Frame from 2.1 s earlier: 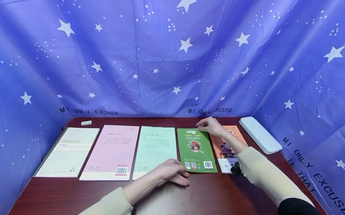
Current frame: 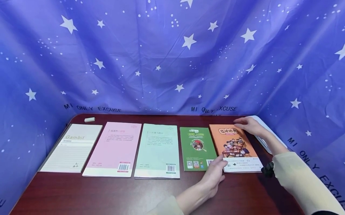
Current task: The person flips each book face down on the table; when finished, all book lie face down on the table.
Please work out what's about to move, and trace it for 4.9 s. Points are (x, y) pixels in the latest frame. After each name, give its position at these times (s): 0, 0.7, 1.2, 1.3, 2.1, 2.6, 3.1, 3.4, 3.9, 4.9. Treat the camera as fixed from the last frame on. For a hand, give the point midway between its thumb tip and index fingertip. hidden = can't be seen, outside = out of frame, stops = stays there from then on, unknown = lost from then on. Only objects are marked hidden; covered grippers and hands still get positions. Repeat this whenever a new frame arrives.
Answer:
orange illustrated book: (234, 147) (234, 147) (234, 147) (234, 147) (234, 147) (234, 146) (235, 146) (236, 145) (236, 143) (227, 135)
left hand: (230, 160) (228, 163) (227, 166) (227, 166) (226, 165) (227, 164) (227, 163) (226, 163) (222, 156) (204, 133)
right hand: (237, 123) (239, 125) (239, 126) (238, 126) (238, 124) (239, 124) (240, 123) (241, 122) (245, 120) (249, 117)

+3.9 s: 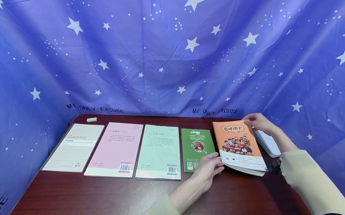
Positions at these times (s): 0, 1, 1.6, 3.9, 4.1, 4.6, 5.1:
orange illustrated book: (238, 145) (228, 137) (223, 133) (228, 123) (226, 125) (225, 126) (224, 125)
left hand: (223, 158) (205, 135) (197, 125) (195, 117) (194, 119) (193, 119) (193, 123)
right hand: (246, 122) (251, 120) (251, 125) (254, 116) (253, 117) (252, 116) (252, 113)

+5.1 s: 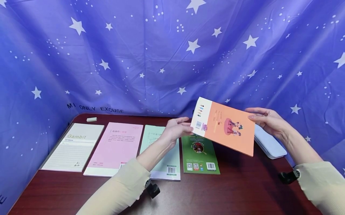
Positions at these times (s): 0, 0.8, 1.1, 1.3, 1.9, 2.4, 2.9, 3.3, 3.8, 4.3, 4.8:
orange illustrated book: (224, 126) (229, 129) (225, 126) (225, 124) (226, 128) (230, 133) (237, 140) (239, 146) (237, 149) stops
left hand: (194, 124) (205, 133) (204, 133) (203, 134) (207, 139) (209, 140) (224, 162) (233, 175) (235, 179) (234, 179) (231, 177)

